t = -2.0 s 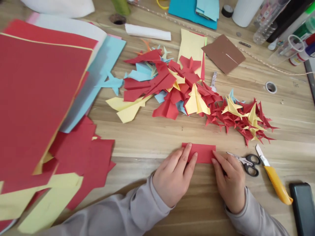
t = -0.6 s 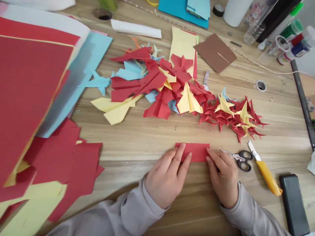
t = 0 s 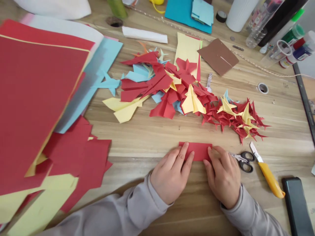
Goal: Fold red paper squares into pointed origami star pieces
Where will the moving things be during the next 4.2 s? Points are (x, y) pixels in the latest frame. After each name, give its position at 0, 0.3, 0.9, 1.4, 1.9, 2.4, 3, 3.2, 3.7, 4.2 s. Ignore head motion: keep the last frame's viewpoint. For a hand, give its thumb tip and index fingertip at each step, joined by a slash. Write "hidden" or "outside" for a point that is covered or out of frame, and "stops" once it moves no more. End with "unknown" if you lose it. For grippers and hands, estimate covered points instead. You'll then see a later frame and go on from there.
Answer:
left hand: (188, 163)/(192, 153) (189, 162)/(193, 153) (196, 169)/(196, 151) (197, 172)/(201, 152) (184, 164)/(187, 153) (177, 162)/(182, 158) (198, 182)/(200, 151) (196, 183)/(200, 153) (207, 184)/(209, 153) (206, 186)/(209, 157)
right hand: (207, 162)/(207, 149) (204, 163)/(206, 149) (205, 159)/(207, 148) (206, 156)/(206, 147) (205, 156)/(206, 145) (205, 156)/(207, 146) (209, 155)/(207, 145) (209, 155)/(207, 147) (212, 154)/(207, 145) (212, 153)/(207, 145)

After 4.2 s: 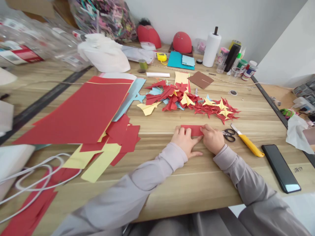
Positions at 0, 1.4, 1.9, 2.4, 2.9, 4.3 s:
left hand: (203, 154)/(202, 136) (190, 132)/(189, 129) (190, 134)/(190, 134) (191, 132)/(188, 132) (189, 131)/(188, 130) (186, 124)/(187, 125)
right hand: (204, 133)/(201, 131) (195, 140)/(191, 137) (194, 140)/(192, 138) (196, 141)/(194, 144) (194, 141)/(192, 140) (186, 139)/(190, 137)

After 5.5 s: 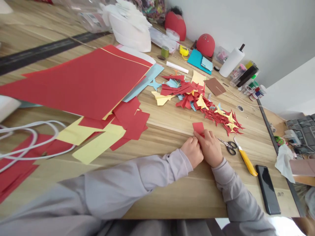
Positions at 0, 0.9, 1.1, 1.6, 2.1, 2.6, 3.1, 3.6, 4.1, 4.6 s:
left hand: (201, 148)/(200, 146) (201, 147)/(198, 142) (201, 147)/(199, 139) (200, 148)/(198, 142) (194, 129)/(196, 129) (194, 119)/(190, 120) (197, 123)/(192, 123) (197, 122)/(191, 124) (199, 127)/(194, 125) (199, 127)/(193, 126)
right hand: (198, 140)/(194, 132) (210, 127)/(206, 122) (211, 127)/(207, 122) (208, 126)/(201, 126) (203, 133)/(199, 128) (206, 129)/(203, 130) (207, 128)/(203, 132) (208, 127)/(205, 134) (207, 128)/(205, 129) (207, 127)/(204, 130)

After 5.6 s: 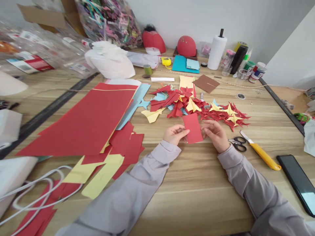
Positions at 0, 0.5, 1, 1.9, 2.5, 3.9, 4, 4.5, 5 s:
small folded red paper: (193, 128) (198, 130) (198, 132) (198, 139) (196, 137) (195, 137) (194, 138) (194, 140) (195, 140)
left hand: (192, 131)/(187, 131) (194, 135)/(194, 128) (195, 134)/(193, 131) (196, 137)/(196, 135) (196, 135)/(194, 132) (195, 135)/(195, 135) (196, 135)/(195, 135) (197, 136)/(196, 137) (196, 133)/(195, 139)
right hand: (204, 130)/(202, 124) (200, 136)/(197, 131) (199, 137)/(201, 125) (199, 135)/(199, 135) (199, 134)/(200, 133) (198, 137)/(198, 136) (198, 137)/(198, 136) stops

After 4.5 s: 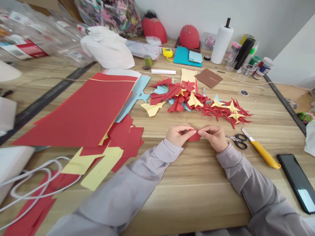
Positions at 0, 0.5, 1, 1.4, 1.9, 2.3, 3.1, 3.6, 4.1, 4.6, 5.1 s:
right hand: (198, 133)/(198, 134) (199, 132)/(200, 134) (197, 135)/(198, 132) (198, 134)/(199, 132) (199, 132)/(200, 132) (199, 133)/(199, 133) (196, 137)/(199, 140) (198, 133)/(198, 137) (199, 132)/(200, 136) (202, 129)/(203, 132) (201, 130)/(202, 133)

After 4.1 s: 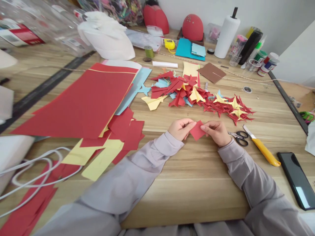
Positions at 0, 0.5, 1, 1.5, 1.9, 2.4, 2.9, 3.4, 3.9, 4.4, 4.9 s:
small folded red paper: (198, 130) (200, 128) (199, 129) (199, 137) (199, 139) (205, 133) (199, 138) (197, 138) (195, 134) (198, 142) (198, 140)
left hand: (197, 123)/(196, 128) (195, 124)/(193, 128) (196, 123)/(194, 125) (198, 131)/(197, 135) (197, 133)/(197, 137) (193, 129)/(193, 133) (199, 131)/(198, 134) (197, 130)/(195, 134) (194, 127)/(193, 130) (198, 133)/(198, 136) (198, 132)/(195, 140)

